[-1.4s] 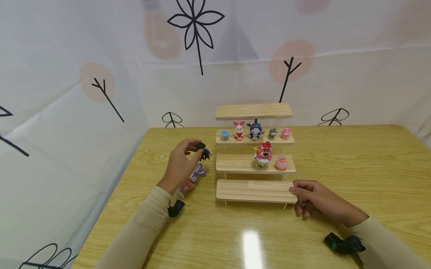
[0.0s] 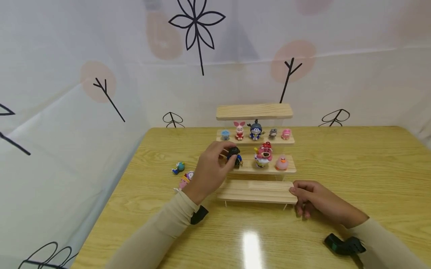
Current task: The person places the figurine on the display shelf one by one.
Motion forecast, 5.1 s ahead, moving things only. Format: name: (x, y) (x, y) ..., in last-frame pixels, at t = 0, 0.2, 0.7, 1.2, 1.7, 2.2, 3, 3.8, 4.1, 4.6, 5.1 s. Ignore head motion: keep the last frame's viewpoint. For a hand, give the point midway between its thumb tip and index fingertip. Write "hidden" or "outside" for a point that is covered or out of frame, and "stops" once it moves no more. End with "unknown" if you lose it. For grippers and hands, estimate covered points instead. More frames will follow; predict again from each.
left hand: (242, 151) (244, 152) (246, 153) (239, 150) (211, 150) (200, 148) (186, 154) (186, 161) (188, 162) (190, 164) (189, 165)

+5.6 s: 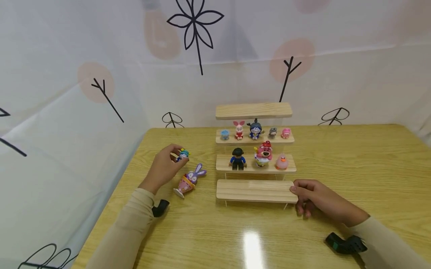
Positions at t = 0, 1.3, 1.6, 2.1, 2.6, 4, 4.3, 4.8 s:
small blue figurine with teal hat: (182, 155) (221, 168) (232, 171) (255, 180) (263, 187) (264, 189) stops
left hand: (192, 154) (230, 168) (243, 172) (265, 181) (272, 189) stops

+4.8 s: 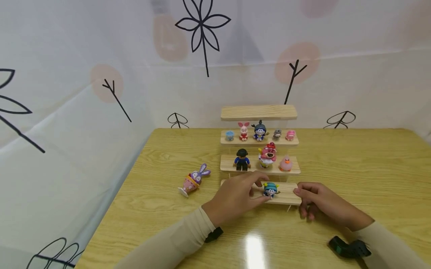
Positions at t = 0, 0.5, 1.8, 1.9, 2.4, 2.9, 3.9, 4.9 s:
purple bunny sundae figurine: (193, 181) (193, 181) (194, 180) (195, 179) (194, 179) (195, 177) (207, 165) (242, 178)
left hand: (276, 190) (250, 175) (206, 177) (205, 179) (205, 181) (206, 179) (220, 164) (255, 178)

